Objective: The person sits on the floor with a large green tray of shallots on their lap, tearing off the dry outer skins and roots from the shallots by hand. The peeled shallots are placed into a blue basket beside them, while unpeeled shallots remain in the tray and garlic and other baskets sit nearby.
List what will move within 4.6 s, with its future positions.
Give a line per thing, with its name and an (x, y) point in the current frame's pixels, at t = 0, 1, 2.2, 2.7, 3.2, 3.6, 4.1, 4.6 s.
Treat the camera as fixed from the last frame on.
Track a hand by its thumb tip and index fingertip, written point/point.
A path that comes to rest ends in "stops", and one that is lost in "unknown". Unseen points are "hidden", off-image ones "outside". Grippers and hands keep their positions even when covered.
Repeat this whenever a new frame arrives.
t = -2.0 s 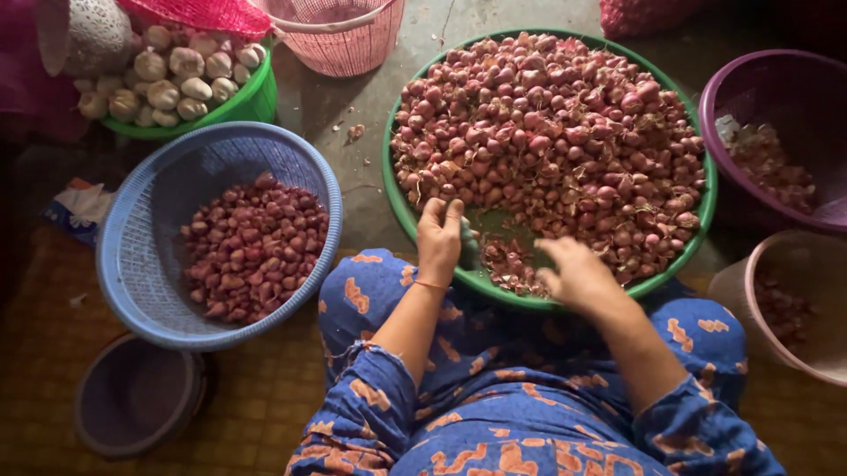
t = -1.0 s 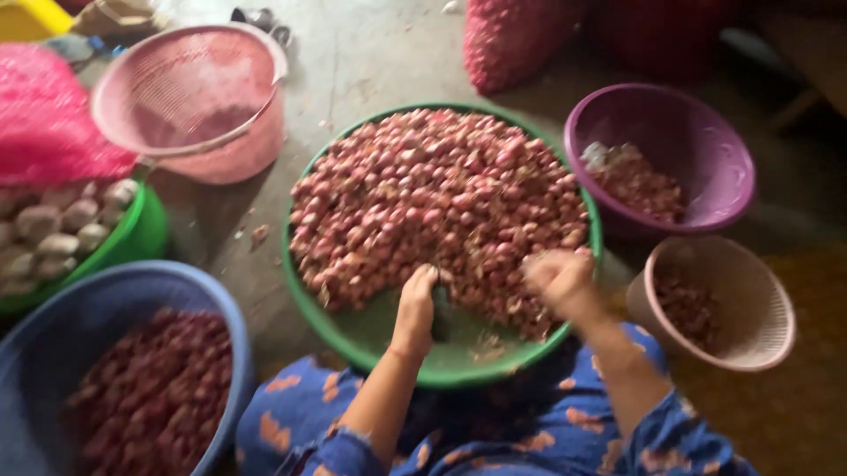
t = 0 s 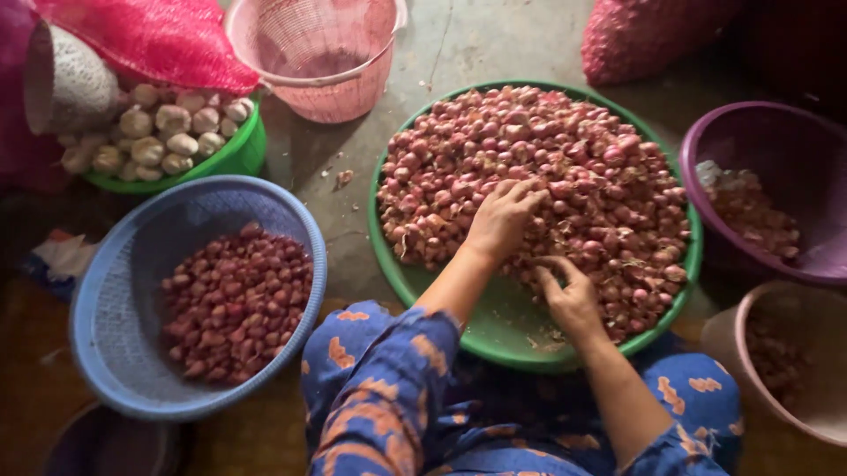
small knife with teal handle: (556, 276) (534, 297) (536, 312) (535, 311) (541, 303) (553, 294) (558, 292) (536, 302)
pink shallot: hidden (512, 278) (506, 289) (510, 287) (520, 298) (514, 299) (467, 284) hidden
left hand: (523, 212)/(540, 191) (503, 280)/(508, 267) (508, 302)/(504, 276) (503, 287)/(509, 279) (506, 291)/(508, 291) (503, 294)/(514, 287) (466, 259)/(479, 268) (505, 294)/(505, 302)
right hand: (540, 271)/(535, 262) (535, 300)/(526, 271) (533, 302)/(522, 281) (536, 302)/(525, 284) (522, 304)/(523, 295) (534, 290)/(535, 285) (541, 291)/(539, 268) (518, 312)/(516, 287)

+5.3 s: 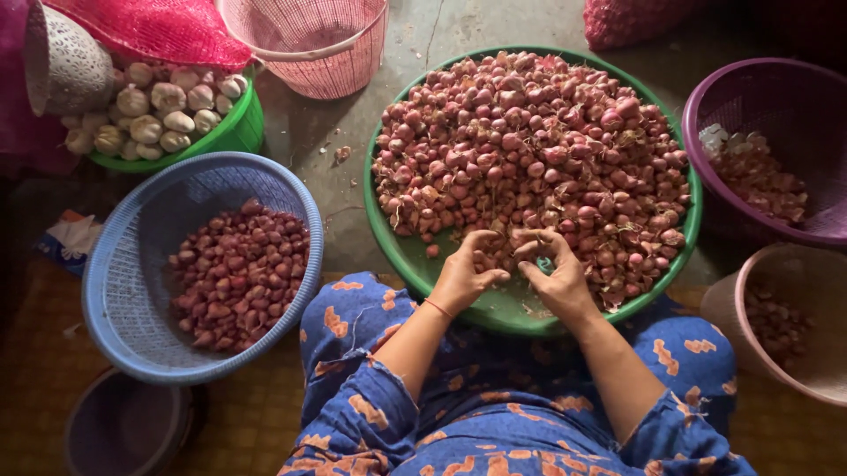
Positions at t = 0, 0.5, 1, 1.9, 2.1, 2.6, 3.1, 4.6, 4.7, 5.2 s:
small knife with teal handle: (543, 263) (537, 258) (536, 264) (508, 270) (509, 271) (521, 277) (540, 259) (530, 257) (537, 256) (521, 267)
small pink shallot: (433, 250) (433, 250) (453, 252) (490, 257) (495, 260) (497, 266) hidden hidden hidden hidden
left hand: (504, 275)/(494, 241) (363, 226)/(348, 212) (459, 253)/(459, 242) (493, 260)/(487, 251) (496, 265)/(491, 259) (510, 274)/(503, 267) (491, 263)/(489, 254) (504, 260)/(501, 252) (505, 263)/(504, 253) (497, 255)/(500, 252)
right hand: (523, 262)/(526, 242) (516, 259)/(512, 251) (513, 269)/(511, 255) (504, 274)/(497, 255) (505, 271)/(498, 260) (523, 259)/(513, 249) (521, 260)/(524, 248) (511, 267)/(508, 256) (515, 258)/(513, 256) (522, 261)/(511, 245)

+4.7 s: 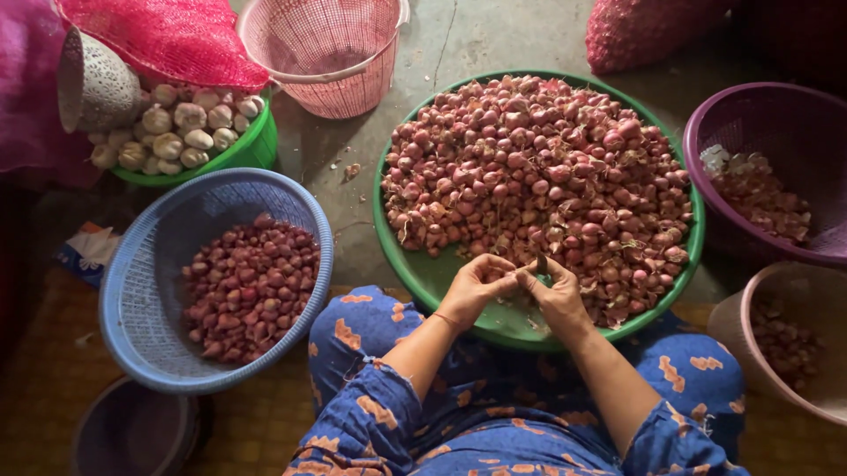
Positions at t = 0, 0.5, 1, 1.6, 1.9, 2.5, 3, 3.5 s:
small knife with teal handle: (543, 271) (526, 282) (524, 281) (541, 276) (527, 284) (535, 269) (517, 276) hidden
small reddish shallot: hidden hidden hidden hidden (462, 256) (509, 275) (505, 271) hidden
left hand: (511, 278)/(510, 268) (503, 270)/(505, 267) (508, 277)/(506, 274) (499, 277)/(505, 249) (477, 249)/(479, 246) (506, 276)/(505, 273) (501, 271)/(499, 270) (472, 268)/(474, 263)
right hand: (520, 272)/(519, 271) (527, 276)/(517, 260) (521, 282)/(515, 275) (520, 277)/(526, 259) (515, 286)/(515, 270) (519, 272)/(516, 261) (514, 278)/(512, 265) (508, 281)/(508, 253)

